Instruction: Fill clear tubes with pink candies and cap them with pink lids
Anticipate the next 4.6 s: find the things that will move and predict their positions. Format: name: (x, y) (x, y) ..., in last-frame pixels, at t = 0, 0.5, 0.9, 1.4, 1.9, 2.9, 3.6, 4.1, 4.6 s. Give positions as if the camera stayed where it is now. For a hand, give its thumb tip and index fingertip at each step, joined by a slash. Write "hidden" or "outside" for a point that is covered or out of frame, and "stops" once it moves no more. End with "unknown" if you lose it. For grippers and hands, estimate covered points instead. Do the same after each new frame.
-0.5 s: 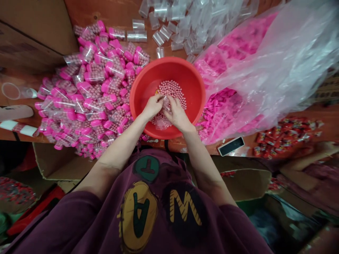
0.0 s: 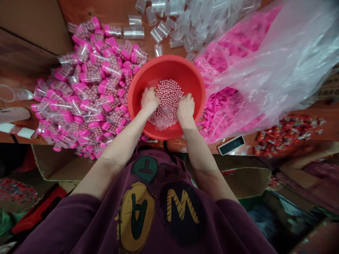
clear plastic tube: (153, 95) (153, 94) (166, 109) (173, 122) (175, 129) (176, 129) (174, 137) (176, 135) (107, 100)
pink plastic lid: hidden hidden hidden hidden hidden (182, 118) (182, 128) (181, 128) (112, 105)
clear plastic tube: (183, 101) (164, 96) (177, 108) hidden hidden hidden (169, 117) (169, 117) (168, 112)
left hand: (157, 98)/(158, 92) (159, 100)/(158, 87) (169, 105)/(174, 102) (171, 121)/(178, 113) (177, 117)/(175, 120) (184, 118)/(182, 117) (179, 128)/(177, 128) (178, 123)/(179, 125) (125, 115)/(109, 100)
right hand: (183, 98)/(178, 96) (162, 101)/(161, 91) (180, 105)/(177, 95) (180, 114)/(178, 109) (202, 118)/(200, 113) (184, 120)/(179, 114) (192, 112)/(179, 107) (167, 133)/(175, 114) (164, 116)/(166, 107)

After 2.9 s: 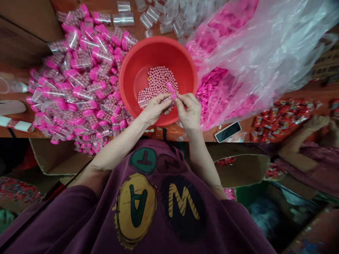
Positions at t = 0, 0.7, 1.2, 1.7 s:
clear plastic tube: (167, 104) (165, 110) (168, 111) (99, 82)
pink plastic lid: (172, 91) (172, 101) (172, 103) (105, 88)
left hand: (176, 98)/(175, 97) (172, 107)/(170, 107) (171, 103)/(172, 105) (119, 98)/(102, 83)
right hand: (176, 99)/(172, 94) (183, 88)/(171, 87) (161, 115)/(168, 95) (159, 103)/(161, 93)

